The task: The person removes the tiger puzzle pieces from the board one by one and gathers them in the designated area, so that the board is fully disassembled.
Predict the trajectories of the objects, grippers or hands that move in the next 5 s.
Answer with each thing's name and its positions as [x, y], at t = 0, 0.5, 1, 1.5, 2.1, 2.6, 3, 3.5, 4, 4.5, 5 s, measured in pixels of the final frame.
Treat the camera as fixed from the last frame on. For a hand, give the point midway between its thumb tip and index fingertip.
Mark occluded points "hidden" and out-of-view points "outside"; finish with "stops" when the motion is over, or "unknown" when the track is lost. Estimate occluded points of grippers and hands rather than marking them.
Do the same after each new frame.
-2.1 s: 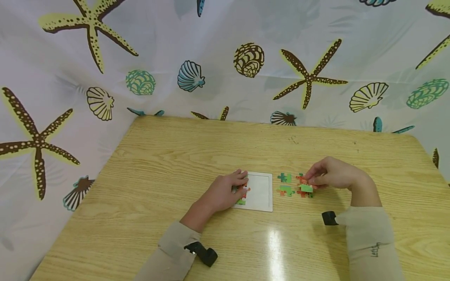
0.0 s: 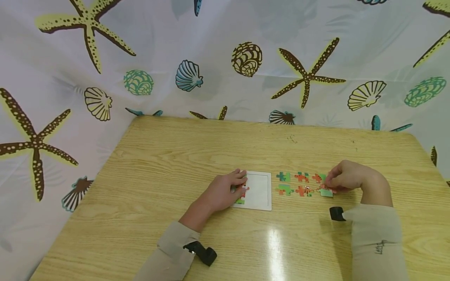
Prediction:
right hand: [303, 180] [303, 177] [301, 169] [293, 167] [271, 167] [254, 171] [242, 172] [233, 171] [231, 171] [226, 172] [227, 173]

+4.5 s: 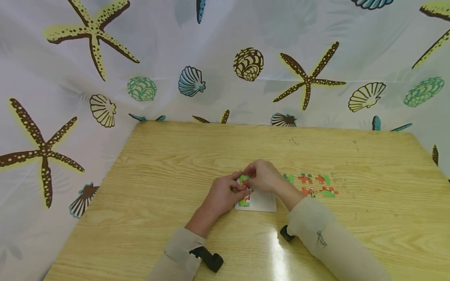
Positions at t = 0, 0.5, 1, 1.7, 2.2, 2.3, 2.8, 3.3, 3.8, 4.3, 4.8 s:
green and orange corner puzzle piece: [245, 180] [245, 181] [246, 180] [249, 183] [255, 185] [256, 185] [260, 188] [264, 192] [269, 194] [276, 199] [283, 202]
right hand: [230, 174] [230, 175] [233, 174] [238, 175] [243, 177] [244, 177] [249, 179] [252, 183] [257, 185] [264, 189] [270, 191]

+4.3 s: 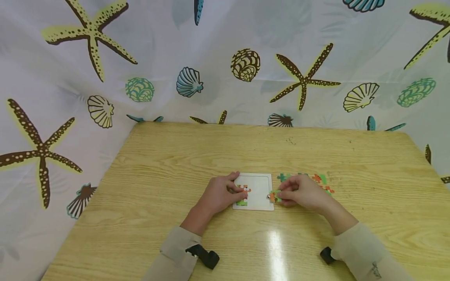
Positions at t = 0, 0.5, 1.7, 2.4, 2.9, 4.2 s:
green and orange corner puzzle piece: [274, 197] [280, 201] [284, 204] [285, 204] [283, 204] hidden
right hand: [262, 188] [267, 191] [271, 196] [271, 196] [262, 191] [241, 186]

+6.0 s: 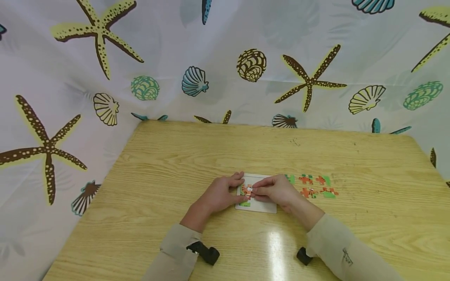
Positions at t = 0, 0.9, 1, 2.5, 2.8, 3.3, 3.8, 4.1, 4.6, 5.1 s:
orange and white puzzle piece: [247, 190] [251, 191] [252, 191] [267, 192] [271, 192] [280, 194] [287, 195] [291, 197] [300, 199] [305, 201]
right hand: [239, 184] [243, 184] [243, 185] [257, 184] [260, 184] [267, 183] [273, 185] [277, 188] [284, 191] [288, 192]

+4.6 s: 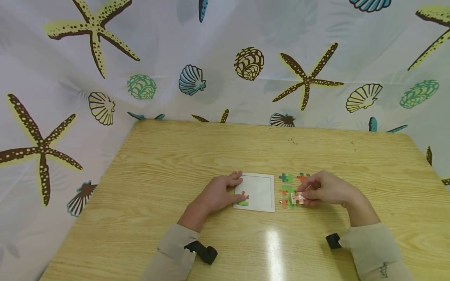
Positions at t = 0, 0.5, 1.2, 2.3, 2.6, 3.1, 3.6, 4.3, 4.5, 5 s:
orange and white puzzle piece: [297, 198] [303, 200] [309, 203] stops
right hand: [282, 189] [286, 190] [292, 194] [280, 183] [272, 185] [263, 187] [248, 189] [235, 187] [233, 186] [230, 188]

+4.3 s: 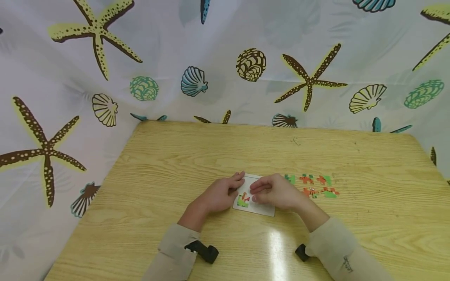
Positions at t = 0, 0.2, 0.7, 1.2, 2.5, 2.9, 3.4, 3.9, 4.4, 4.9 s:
light green corner puzzle piece: [243, 201] [243, 201] [243, 201] [242, 201] [252, 199] [258, 197] [274, 191] [282, 193] [293, 193] [305, 195]
right hand: [237, 188] [235, 188] [232, 189] [232, 190] [243, 189] [247, 186] [260, 183] [270, 185] [278, 186] [289, 186]

